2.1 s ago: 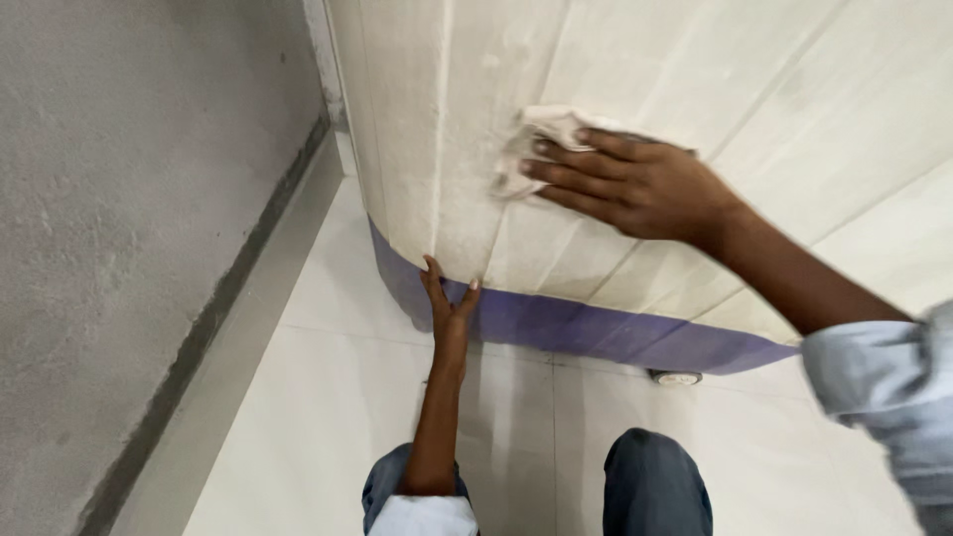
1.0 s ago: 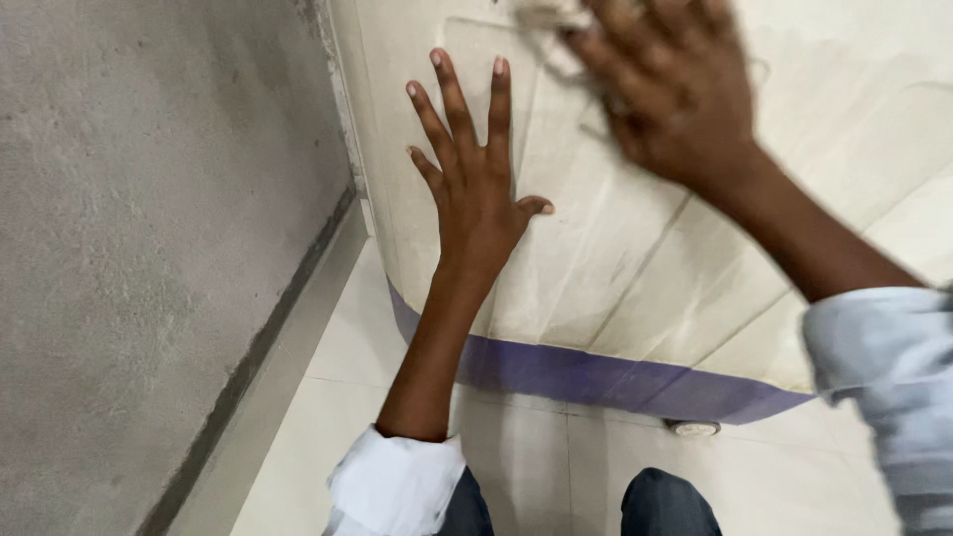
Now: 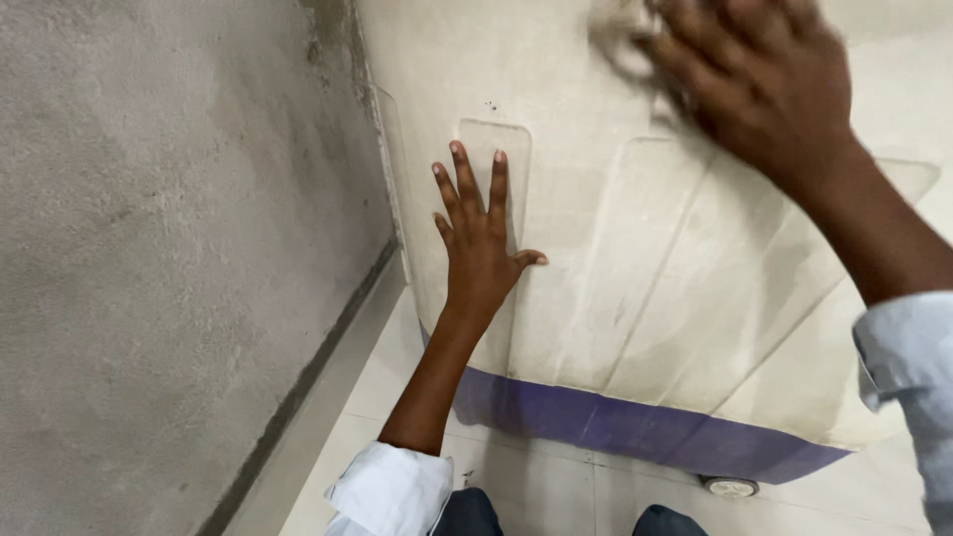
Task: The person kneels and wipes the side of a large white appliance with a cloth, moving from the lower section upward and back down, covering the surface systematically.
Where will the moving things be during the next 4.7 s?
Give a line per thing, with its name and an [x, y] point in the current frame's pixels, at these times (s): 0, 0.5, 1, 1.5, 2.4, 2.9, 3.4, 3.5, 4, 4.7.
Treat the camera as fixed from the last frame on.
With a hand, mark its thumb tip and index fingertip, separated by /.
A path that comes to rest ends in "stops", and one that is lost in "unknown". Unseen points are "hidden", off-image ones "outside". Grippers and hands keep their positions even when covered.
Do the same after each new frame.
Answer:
off-white cleaning cloth: [655, 37] [624, 77] outside outside [597, 63] [599, 104] [596, 26] [572, 35] [615, 43] [604, 44]
left hand: [549, 259]/[498, 150] [543, 262]/[493, 154] [544, 271]/[493, 166] [501, 261]/[456, 191] [464, 72]/[405, 15] [507, 86]/[464, 33] [501, 89]/[459, 31] [503, 88]/[465, 32] [509, 92]/[463, 34] [489, 89]/[449, 37]
right hand: [647, 91]/[623, 33] [629, 140]/[584, 119] [615, 32]/outside [589, 59]/[557, 35] [595, 115]/[574, 90] [595, 138]/[582, 85] outside outside [591, 100]/[573, 59] [586, 92]/[559, 51]

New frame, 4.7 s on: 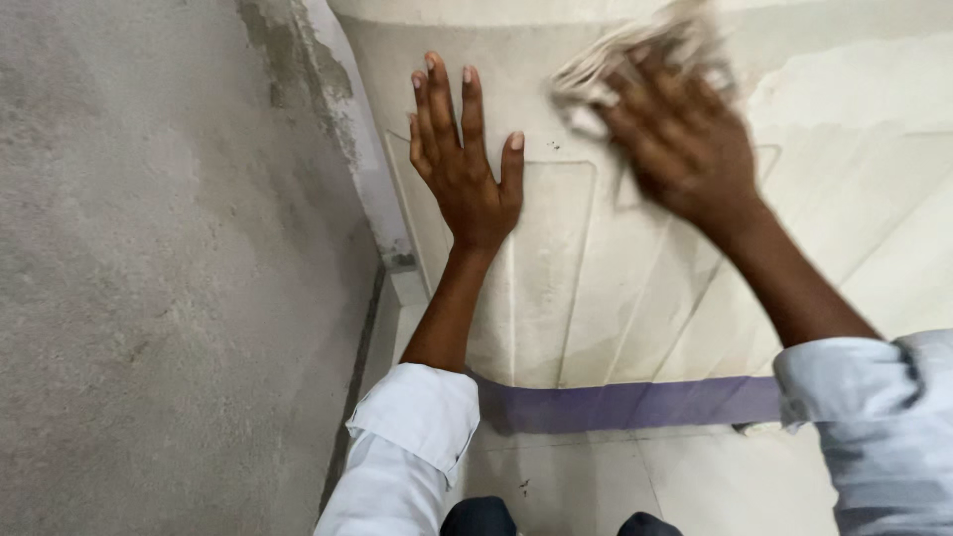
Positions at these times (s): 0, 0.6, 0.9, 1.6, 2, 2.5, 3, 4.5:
off-white cleaning cloth: [640, 74] [603, 93] [618, 4] [583, 141] [605, 117] [600, 142] [595, 165] [626, 235]
left hand: [514, 131]/[469, 83] [509, 141]/[481, 81] [504, 136]/[473, 77] [485, 137]/[467, 88] [489, 140]/[470, 94] [488, 142]/[466, 98] [491, 146]/[470, 101] [493, 151]/[471, 105]
right hand: [621, 124]/[590, 86] [593, 150]/[560, 121] [616, 49]/[576, 16] [572, 184]/[547, 172] [595, 159]/[559, 139] [583, 184]/[557, 169] [576, 208]/[556, 190] [607, 264]/[589, 249]

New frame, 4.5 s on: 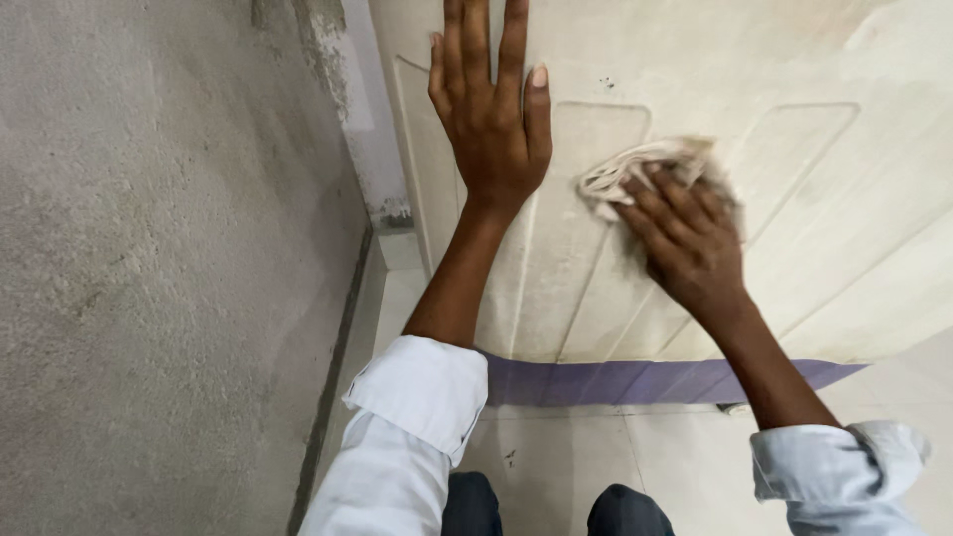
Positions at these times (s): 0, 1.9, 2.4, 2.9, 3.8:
off-white cleaning cloth: [658, 185] [658, 150] [593, 145] [620, 222] [640, 164]
left hand: [530, 69]/[514, 2] [523, 76]/[514, 43] [504, 78]/[505, 35] [511, 85]/[513, 42] [517, 86]/[517, 44]
right hand: [631, 215]/[615, 197] [621, 183]/[608, 166] [557, 181]/[541, 167] [603, 253]/[592, 232] [606, 200]/[587, 184]

